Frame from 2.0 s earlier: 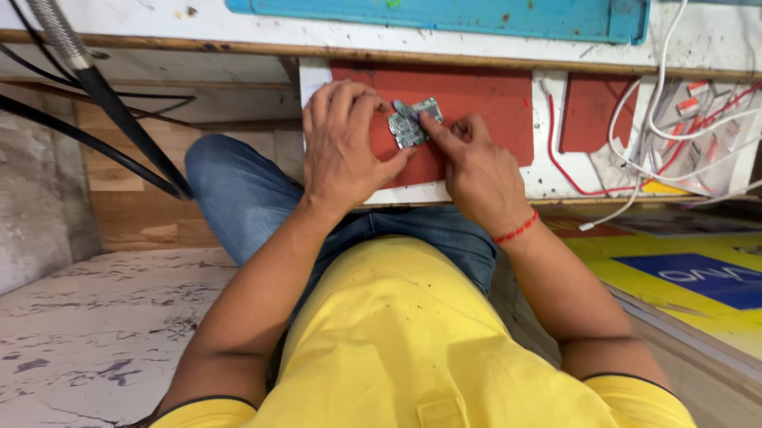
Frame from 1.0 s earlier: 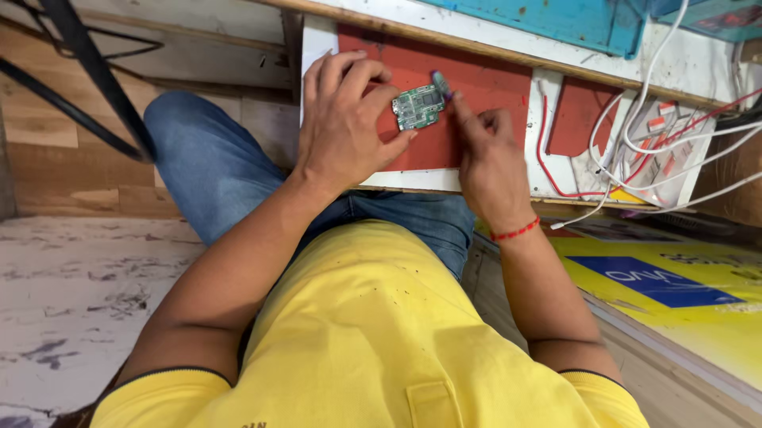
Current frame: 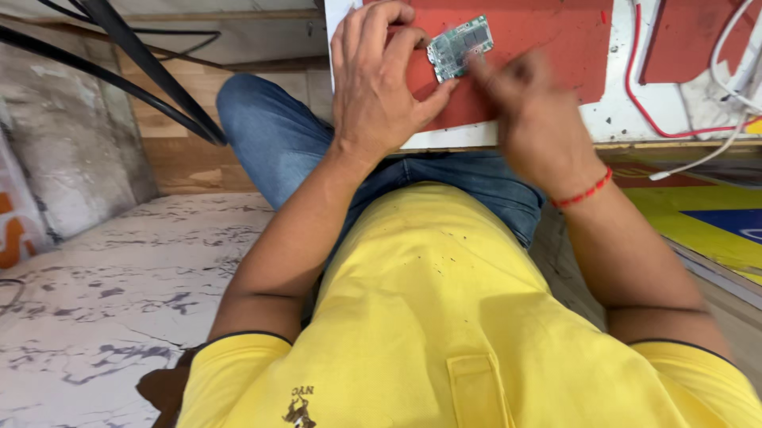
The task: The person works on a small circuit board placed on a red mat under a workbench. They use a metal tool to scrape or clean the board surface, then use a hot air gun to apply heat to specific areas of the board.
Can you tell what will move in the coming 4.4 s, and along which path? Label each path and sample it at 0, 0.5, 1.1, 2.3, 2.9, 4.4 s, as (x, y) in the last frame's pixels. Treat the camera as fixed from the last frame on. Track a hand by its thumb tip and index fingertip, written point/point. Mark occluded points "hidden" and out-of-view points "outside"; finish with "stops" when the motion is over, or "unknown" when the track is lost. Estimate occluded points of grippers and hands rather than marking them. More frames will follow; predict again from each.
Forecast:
small green circuit board: (460, 49) (462, 74) (458, 53) (456, 52) (445, 28) (455, 56)
small cleaning brush: (464, 51) (470, 80) (465, 43) (453, 60) outside (469, 34)
left hand: (447, 86)/(420, 47) (461, 90)/(436, 32) (445, 88)/(418, 51) (442, 88)/(416, 53) (434, 81)/(404, 37) (448, 94)/(422, 57)
right hand: (512, 107)/(472, 65) (504, 100)/(461, 48) (504, 103)/(473, 55) (501, 100)/(470, 50) (513, 78)/(479, 30) (512, 97)/(480, 51)

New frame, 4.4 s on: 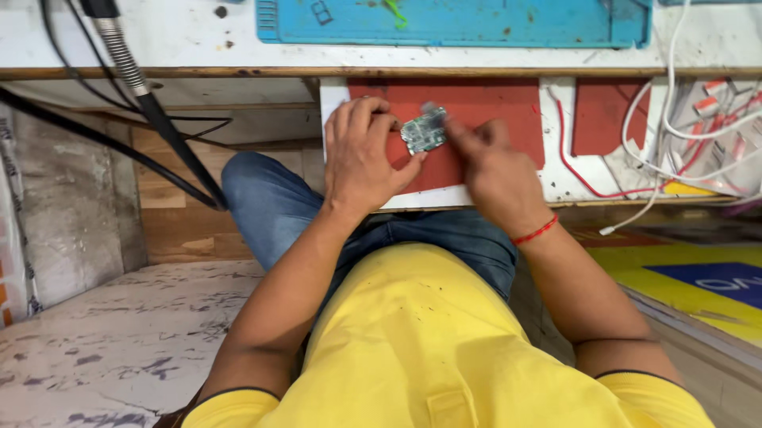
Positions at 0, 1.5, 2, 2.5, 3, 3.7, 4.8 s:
small cleaning brush: (435, 114) (439, 122) (426, 125) (422, 136) (438, 129) (433, 137) (415, 134)

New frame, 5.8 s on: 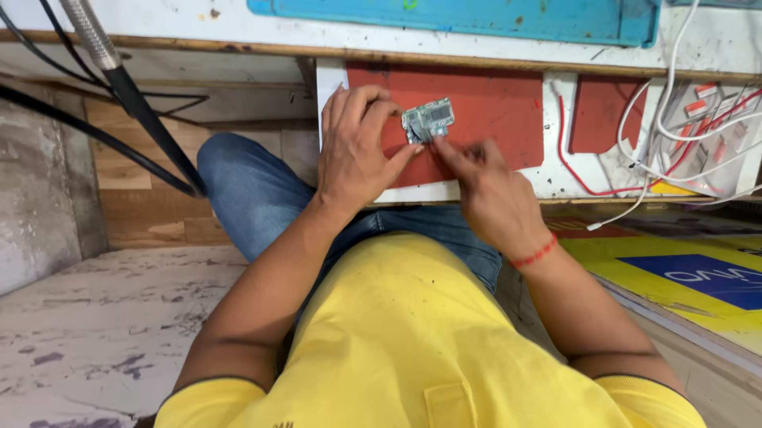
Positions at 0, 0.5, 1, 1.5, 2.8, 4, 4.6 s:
small cleaning brush: (423, 130) (418, 127) (425, 124) (444, 96) (432, 106) (439, 90) (418, 125)
left hand: (415, 146)/(395, 106) (418, 150)/(402, 112) (413, 151)/(394, 115) (423, 153)/(396, 116) (422, 150)/(399, 122) (419, 149)/(396, 119) (420, 147)/(398, 107)
right hand: (460, 158)/(430, 121) (469, 172)/(442, 133) (462, 171)/(434, 128) (474, 155)/(447, 111) (479, 159)/(449, 114) (474, 147)/(448, 105) (464, 152)/(437, 112)

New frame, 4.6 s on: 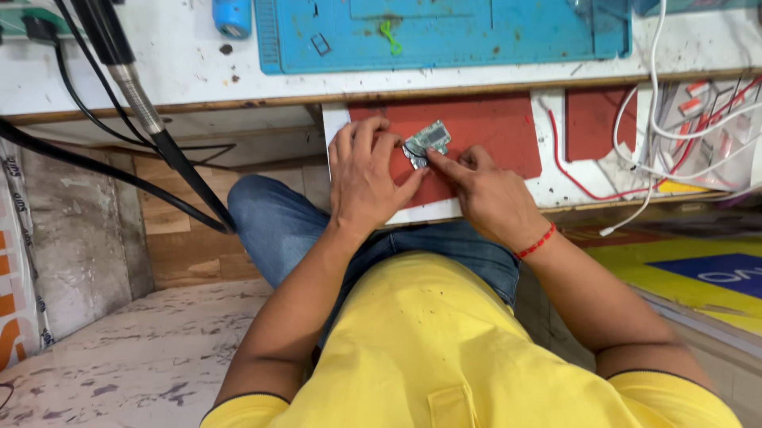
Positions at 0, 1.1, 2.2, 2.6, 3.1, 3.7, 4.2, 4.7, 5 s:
small cleaning brush: (418, 149) (439, 114) (417, 152) (430, 133) (434, 138) (429, 126) (432, 116) (436, 129) (419, 121)
left hand: (422, 168)/(398, 135) (421, 170)/(397, 148) (415, 168)/(396, 140) (416, 169)/(397, 140) (417, 167)/(399, 141) (417, 169)/(395, 148) (420, 169)/(393, 160) (422, 169)/(398, 147) (419, 165)/(401, 138)
right hand: (463, 168)/(434, 135) (472, 164)/(445, 132) (460, 176)/(432, 146) (467, 164)/(441, 133) (475, 168)/(446, 136) (468, 168)/(435, 136) (470, 168)/(439, 138) (482, 181)/(453, 146) (471, 168)/(438, 127)

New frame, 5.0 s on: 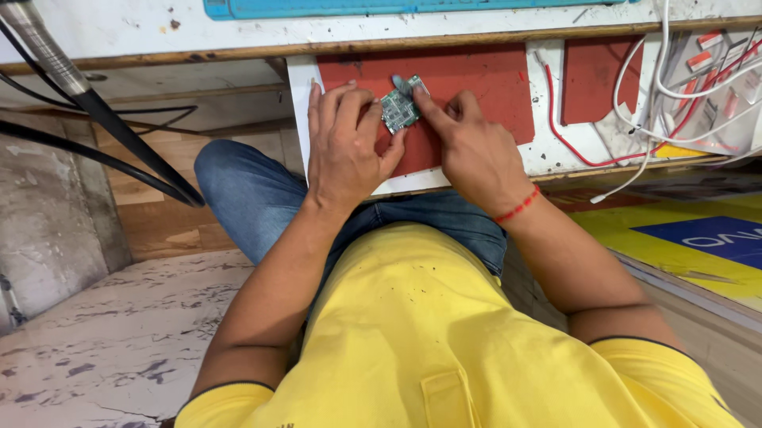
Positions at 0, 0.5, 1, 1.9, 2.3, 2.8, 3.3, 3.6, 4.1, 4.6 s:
small cleaning brush: (404, 87) (434, 115) (419, 84) (416, 86) (397, 120) (403, 108) (400, 116) (412, 87) (410, 100) (419, 101)
right hand: (460, 140)/(424, 94) (474, 148)/(440, 109) (468, 142)/(432, 105) (459, 141)/(422, 102) (453, 143)/(411, 109) (455, 138)/(418, 100) (447, 143)/(410, 110) (458, 139)/(422, 103) (449, 142)/(419, 109) (460, 144)/(427, 109)

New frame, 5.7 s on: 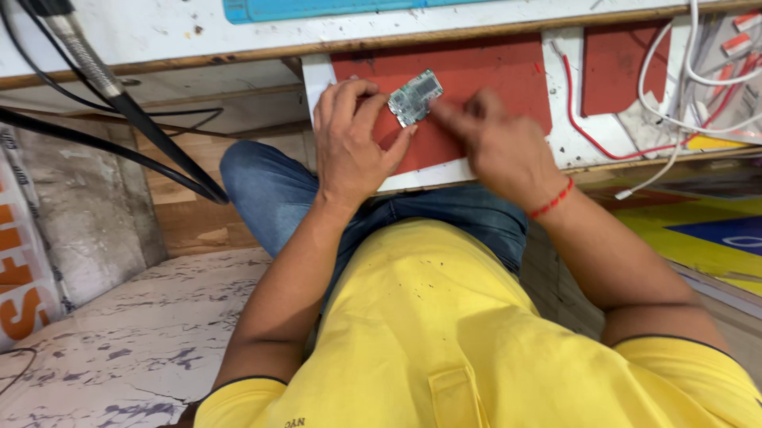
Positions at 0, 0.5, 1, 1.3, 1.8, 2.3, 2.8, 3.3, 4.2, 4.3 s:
small cleaning brush: (420, 103) (425, 99) (406, 112) (402, 111) (407, 115) (408, 103) (406, 105) (421, 87) (424, 99) (436, 77)
right hand: (477, 129)/(438, 96) (476, 133)/(441, 94) (467, 136)/(425, 103) (459, 130)/(418, 97) (461, 136)/(425, 102) (466, 124)/(431, 88) (460, 136)/(427, 105) (467, 121)/(437, 83) (468, 133)/(437, 99) (475, 124)/(446, 87)

